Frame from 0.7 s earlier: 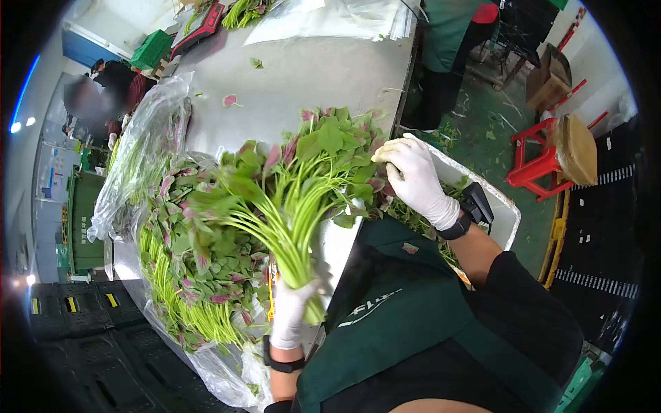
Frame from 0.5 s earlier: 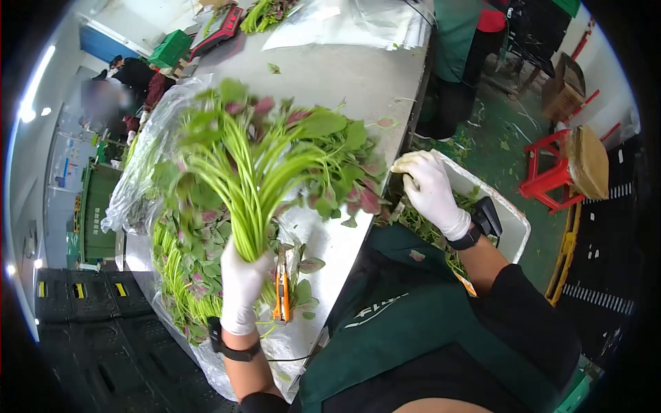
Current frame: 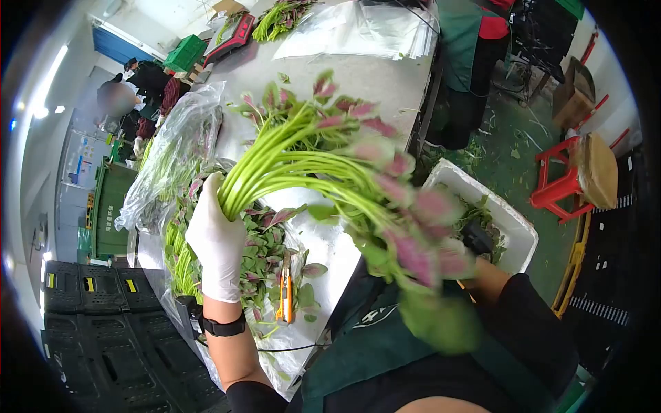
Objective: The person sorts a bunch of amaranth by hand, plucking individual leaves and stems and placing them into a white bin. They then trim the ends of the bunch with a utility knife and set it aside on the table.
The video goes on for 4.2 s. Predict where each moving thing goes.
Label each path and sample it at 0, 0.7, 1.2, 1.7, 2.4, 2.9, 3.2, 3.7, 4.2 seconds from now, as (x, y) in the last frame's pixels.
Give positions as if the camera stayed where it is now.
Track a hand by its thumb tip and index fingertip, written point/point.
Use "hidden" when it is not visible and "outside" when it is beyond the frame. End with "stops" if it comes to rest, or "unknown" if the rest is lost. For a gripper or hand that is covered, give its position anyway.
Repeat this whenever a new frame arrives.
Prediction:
bunch of amaranth: (330, 181) (327, 159) (347, 211) (350, 210) (342, 212) (342, 213) (344, 214) (340, 217) (346, 217)
left hand: (224, 210)/(215, 174) (259, 239)/(249, 212) (332, 292)/(317, 274) (350, 291)/(317, 264) (336, 288)/(325, 280) (326, 289)/(313, 273) (328, 292)/(314, 274) (320, 294)/(312, 275) (324, 296)/(319, 274)
right hand: (390, 241)/(380, 236) (345, 278)/(330, 265) (333, 248)/(320, 244) (326, 250)/(316, 242) (327, 256)/(314, 246) (337, 261)/(323, 248) (349, 286)/(338, 280) (360, 193)/(350, 185) (385, 185)/(381, 180)

